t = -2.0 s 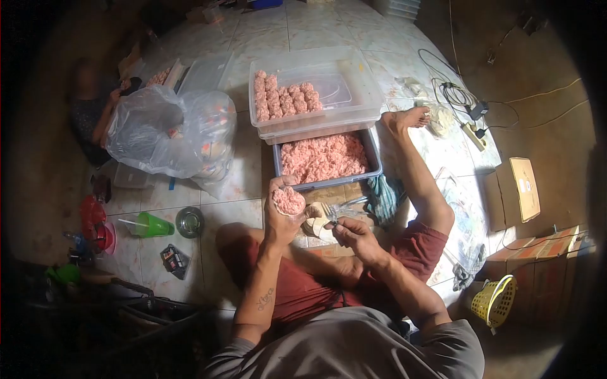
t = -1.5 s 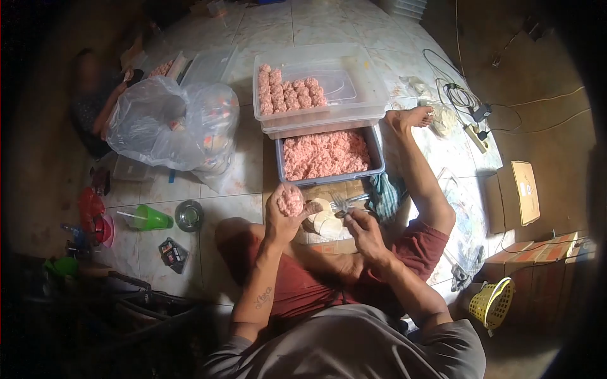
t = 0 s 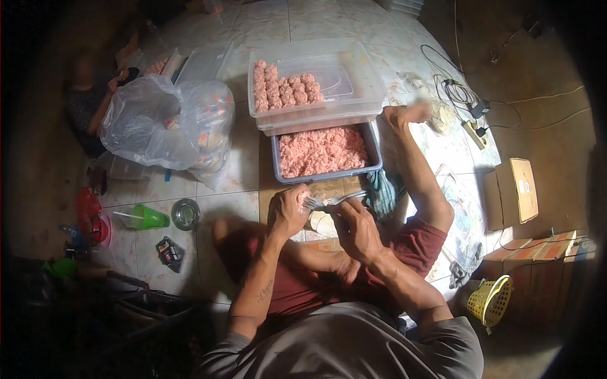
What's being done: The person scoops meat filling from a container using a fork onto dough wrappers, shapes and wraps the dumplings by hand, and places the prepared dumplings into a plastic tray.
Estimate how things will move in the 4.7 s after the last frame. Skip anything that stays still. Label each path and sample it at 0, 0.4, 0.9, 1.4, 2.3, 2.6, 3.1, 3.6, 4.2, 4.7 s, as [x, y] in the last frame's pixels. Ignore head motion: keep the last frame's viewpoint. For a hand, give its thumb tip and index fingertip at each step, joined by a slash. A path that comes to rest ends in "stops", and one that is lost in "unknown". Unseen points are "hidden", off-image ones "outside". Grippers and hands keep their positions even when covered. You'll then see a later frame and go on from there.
metal fork: [323, 208] [322, 153] [329, 202] [319, 201] [309, 166] [292, 162] [315, 204] [313, 201] [340, 169] [332, 161]
pink meat dumpling in wrapper: [302, 199] [291, 208] [301, 201] [295, 203] [297, 209] [300, 213] [292, 196] [298, 191] [290, 199] [283, 158]
left hand: [309, 201]/[302, 196] [313, 221]/[303, 211] [318, 203]/[304, 199] [308, 197]/[304, 195] [311, 213]/[301, 210] [312, 216]/[303, 209] [305, 203]/[294, 197] [313, 201]/[302, 189] [308, 205]/[300, 194] [256, 165]/[261, 152]
right hand: [339, 217]/[332, 210] [331, 157]/[331, 154] [344, 209]/[335, 200] [338, 205]/[331, 199] [315, 164]/[317, 165] [291, 152]/[295, 153] [327, 206]/[322, 199] [331, 213]/[325, 205] [351, 180]/[347, 177] [284, 147]/[283, 133]

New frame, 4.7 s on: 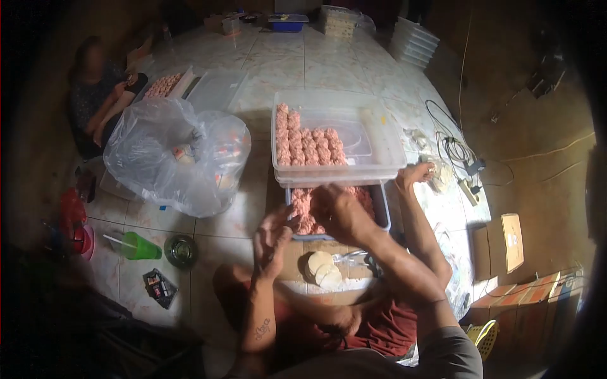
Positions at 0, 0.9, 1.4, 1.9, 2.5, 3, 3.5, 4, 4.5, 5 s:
metal fork: [348, 224] [335, 209] [345, 216] [328, 211] [364, 206] [353, 222] [351, 224] [380, 217] [337, 242] [332, 250]
pink meat dumpling in wrapper: [295, 212] [293, 109] stops
pink meat dumpling in wrapper: hidden hidden hidden hidden [332, 270] [330, 267] [320, 268] [333, 242] [316, 236] [311, 236]
left hand: [285, 228]/[286, 212] [245, 214]/[251, 217] [281, 236]/[280, 238] [333, 280]/[336, 267] [331, 263]/[329, 258] [329, 259]/[325, 257] [319, 251]/[328, 259] [317, 222]/[339, 227] [280, 221]/[319, 212] [277, 226]/[312, 215]
right hand: [313, 211]/[313, 196] [307, 83]/[315, 92] [353, 207]/[350, 205] [332, 215]/[328, 207] [367, 198]/[364, 191] [360, 216]/[361, 213] [361, 218]/[361, 219] [383, 227]/[381, 220] [354, 257]/[347, 247] [348, 257]/[343, 252]

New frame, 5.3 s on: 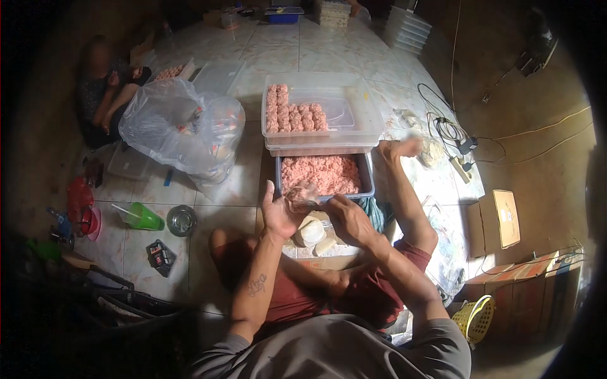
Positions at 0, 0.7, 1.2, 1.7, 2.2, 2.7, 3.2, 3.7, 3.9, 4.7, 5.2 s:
metal fork: [318, 206] [313, 211] [313, 217] [327, 211] [324, 185] [328, 214] [329, 219] [333, 197] [339, 197] [326, 218] [327, 230]
pink meat dumpling in wrapper: [300, 197] [290, 198] [291, 211] [302, 219] [300, 211] [306, 208] [286, 209] [290, 207] [296, 210] [302, 211] [300, 214]
left hand: [265, 183]/[302, 178] [258, 189]/[290, 182] [264, 195]/[298, 187] [281, 194]/[312, 201] [312, 218]/[312, 212] [323, 214]/[312, 207] [308, 218]/[291, 198] [317, 223]/[311, 207] [305, 215]/[297, 200] [323, 216]/[307, 203] [320, 225]/[309, 203]
right hand: [333, 214]/[324, 205] [331, 217]/[326, 209] [329, 231]/[323, 227] [336, 221]/[335, 213] [324, 203]/[324, 196] [333, 218]/[329, 216] [331, 230]/[325, 234] [327, 210]/[312, 204] [333, 211]/[321, 208] [326, 229]/[321, 227] [330, 242]/[320, 243]

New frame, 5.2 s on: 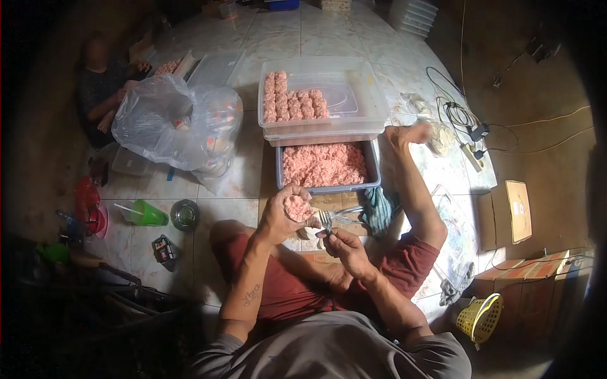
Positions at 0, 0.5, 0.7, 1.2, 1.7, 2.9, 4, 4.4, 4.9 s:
metal fork: [327, 225] [339, 222] [329, 223] [330, 226] [333, 222] [328, 209] [332, 212] [322, 220] [355, 165]
pink meat dumpling in wrapper: [298, 208] [296, 206] [286, 201] [302, 212] [300, 212] [298, 211] [293, 215] [301, 214] [295, 210]
left hand: [319, 220]/[307, 197] [317, 216]/[303, 200] [313, 211]/[299, 196] [327, 221]/[306, 207] [317, 220]/[304, 206] [319, 218]/[308, 210] [313, 220]/[307, 210] stops
right hand: [330, 237]/[320, 239] [340, 237]/[333, 231] [329, 240]/[321, 234] [317, 241]/[315, 241] [348, 228]/[345, 225] [349, 218]/[350, 219] [343, 220]/[344, 220] [341, 228]/[342, 225] [362, 174]/[362, 174]

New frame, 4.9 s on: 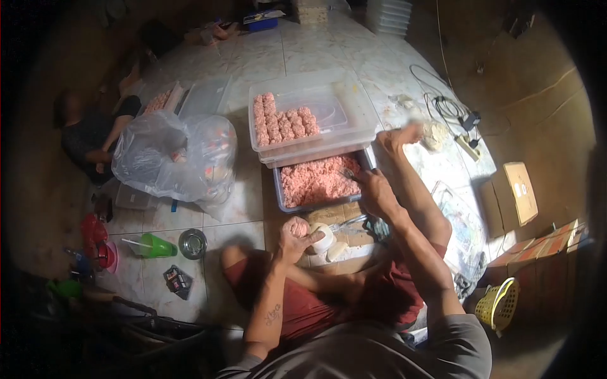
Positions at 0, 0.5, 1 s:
pink meat dumpling in wrapper: [298, 227] [290, 124] [279, 107]
left hand: [318, 234]/[306, 229] [255, 201]/[249, 196] [244, 199]/[243, 199]
right hand: [358, 184]/[359, 184] [288, 126]/[284, 115] [276, 104]/[274, 106]

